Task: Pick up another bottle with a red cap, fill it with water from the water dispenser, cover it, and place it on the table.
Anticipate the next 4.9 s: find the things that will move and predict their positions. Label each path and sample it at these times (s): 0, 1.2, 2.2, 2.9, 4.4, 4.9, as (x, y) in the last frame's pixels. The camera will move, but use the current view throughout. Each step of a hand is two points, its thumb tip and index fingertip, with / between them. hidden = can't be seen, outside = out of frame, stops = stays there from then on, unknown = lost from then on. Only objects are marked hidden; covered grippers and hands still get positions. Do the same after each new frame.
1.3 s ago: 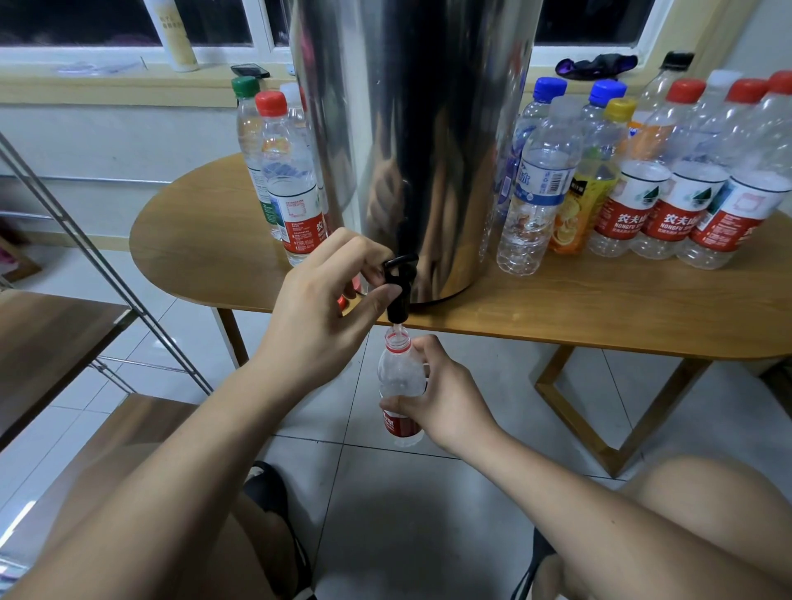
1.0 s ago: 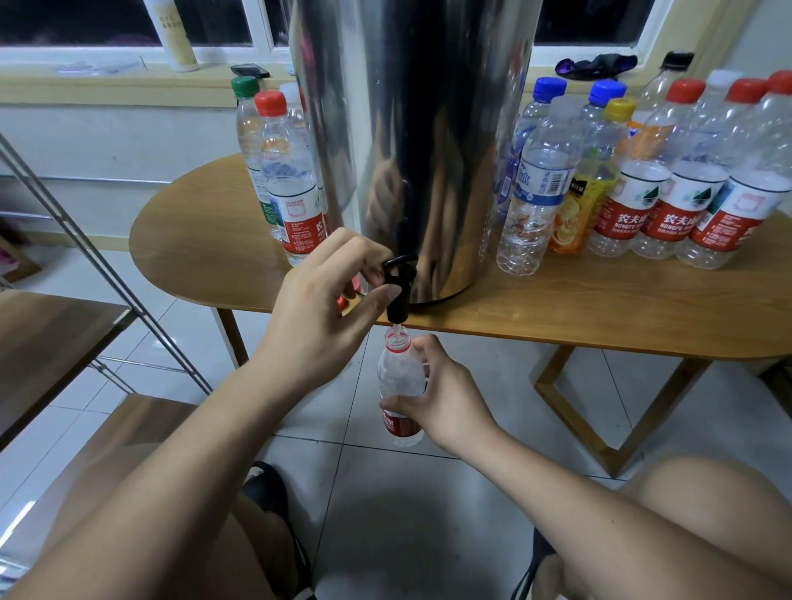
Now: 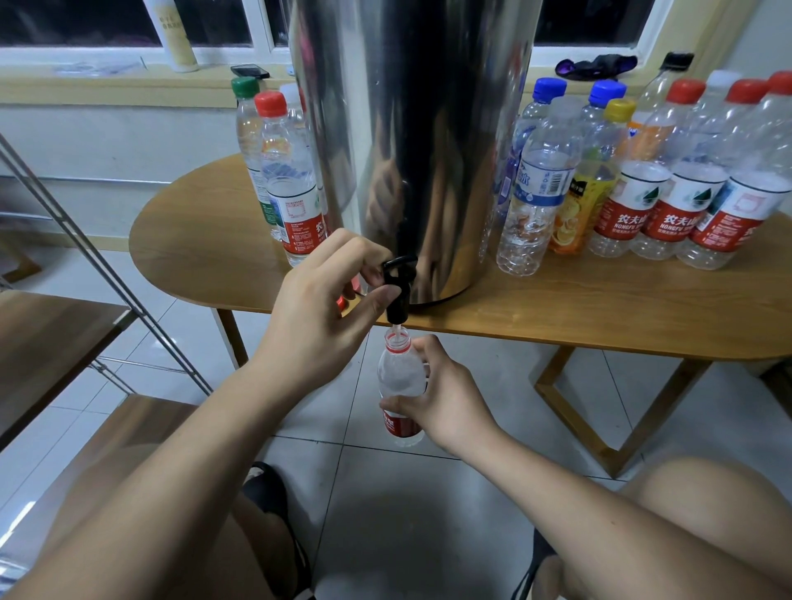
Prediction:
clear water bottle with red label: (401, 392) (402, 393) (400, 393) (401, 393) (427, 420) (423, 426)
red bottle cap: (343, 302) (343, 302) (343, 302) (343, 302) (395, 367) (412, 369)
left hand: (389, 289)/(382, 280) (387, 289)/(382, 280) (387, 288)/(383, 279) (387, 288)/(379, 271) (406, 379)/(402, 361) (429, 392)/(423, 363)
right hand: (380, 402)/(406, 353) (380, 402)/(406, 354) (380, 403)/(403, 352) (380, 402)/(404, 352) (404, 439)/(425, 379) (400, 449)/(420, 383)

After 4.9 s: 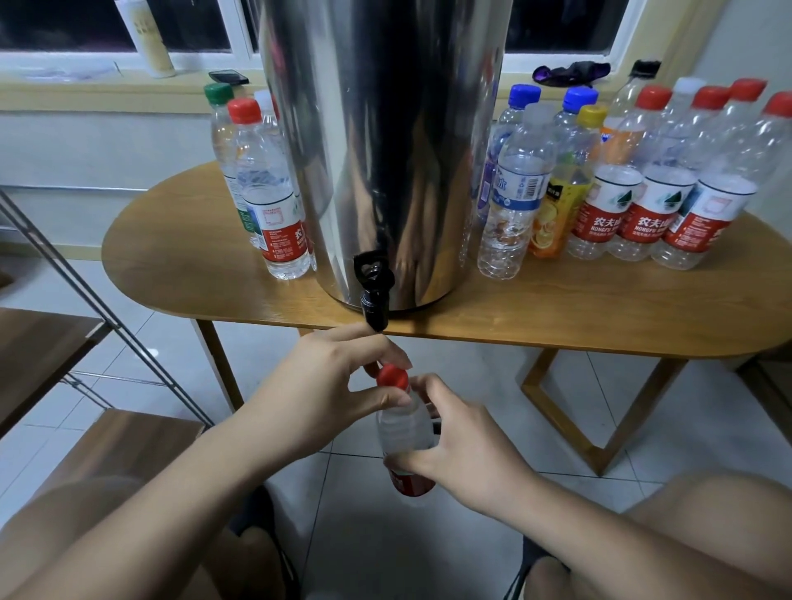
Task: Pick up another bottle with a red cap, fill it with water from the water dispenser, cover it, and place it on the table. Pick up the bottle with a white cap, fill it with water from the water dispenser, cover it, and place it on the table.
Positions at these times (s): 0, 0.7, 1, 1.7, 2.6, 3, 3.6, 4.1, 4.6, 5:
clear water bottle with red label: (406, 434) (412, 434) (408, 434) (410, 433) (426, 367) (389, 358) (275, 245) (252, 210) (230, 199) (229, 196)
red bottle cap: (392, 377) (389, 378) (382, 383) (380, 374) (449, 272) (413, 274) (255, 142) (216, 121) (194, 115) (193, 113)
left hand: (410, 400)/(405, 370) (402, 399)/(403, 368) (402, 401)/(396, 378) (405, 390)/(386, 370) (406, 430)/(399, 373) (390, 413)/(381, 360) (298, 288)/(278, 263) (282, 242)/(248, 222) (259, 230)/(208, 214) (276, 265)/(241, 247)
right hand: (383, 458)/(402, 390) (388, 459)/(404, 393) (384, 463)/(399, 392) (386, 457)/(401, 386) (406, 383)/(431, 311) (381, 381)/(404, 294) (498, 289)/(506, 270) (498, 263)/(552, 231) (489, 256)/(531, 224) (483, 255)/(521, 224)

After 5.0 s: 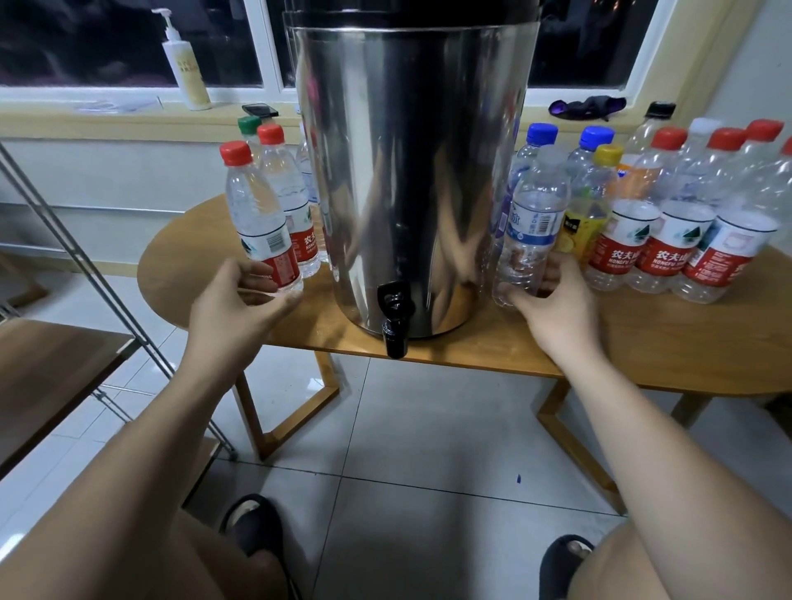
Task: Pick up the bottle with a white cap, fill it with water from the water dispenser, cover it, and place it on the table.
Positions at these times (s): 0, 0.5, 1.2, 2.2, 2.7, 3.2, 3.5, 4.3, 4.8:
clear water bottle with blue label: (532, 231) (514, 284) (426, 404) (440, 467) (442, 472) (447, 460) (443, 458) (427, 433) (425, 430)
white bottle cap: (553, 156) (542, 196) (421, 334) (418, 414) (402, 412) (405, 414) (399, 411) (325, 321) hidden
left hand: (301, 291)/(270, 273) (375, 372)/(356, 347) (422, 424)/(410, 389) (411, 428)/(434, 394) (406, 420)/(396, 405) (396, 428)/(420, 399) (405, 419)/(402, 399) (334, 328)/(333, 304) (356, 322)/(349, 305)
right hand: (501, 285)/(539, 255) (480, 356)/(513, 318) (421, 468)/(434, 404) (419, 469)/(423, 413) (410, 470)/(412, 403) (416, 466)/(418, 400) (412, 467)/(416, 404) (405, 440)/(417, 380) (403, 430)/(421, 373)

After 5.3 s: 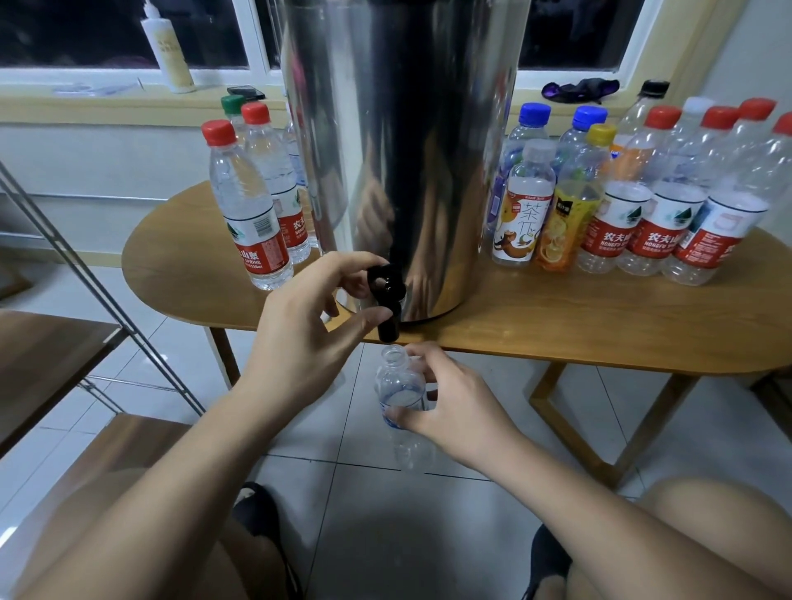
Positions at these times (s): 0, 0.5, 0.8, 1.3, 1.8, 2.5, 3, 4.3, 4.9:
left hand: (382, 314)/(376, 270) (376, 310)/(374, 289) stops

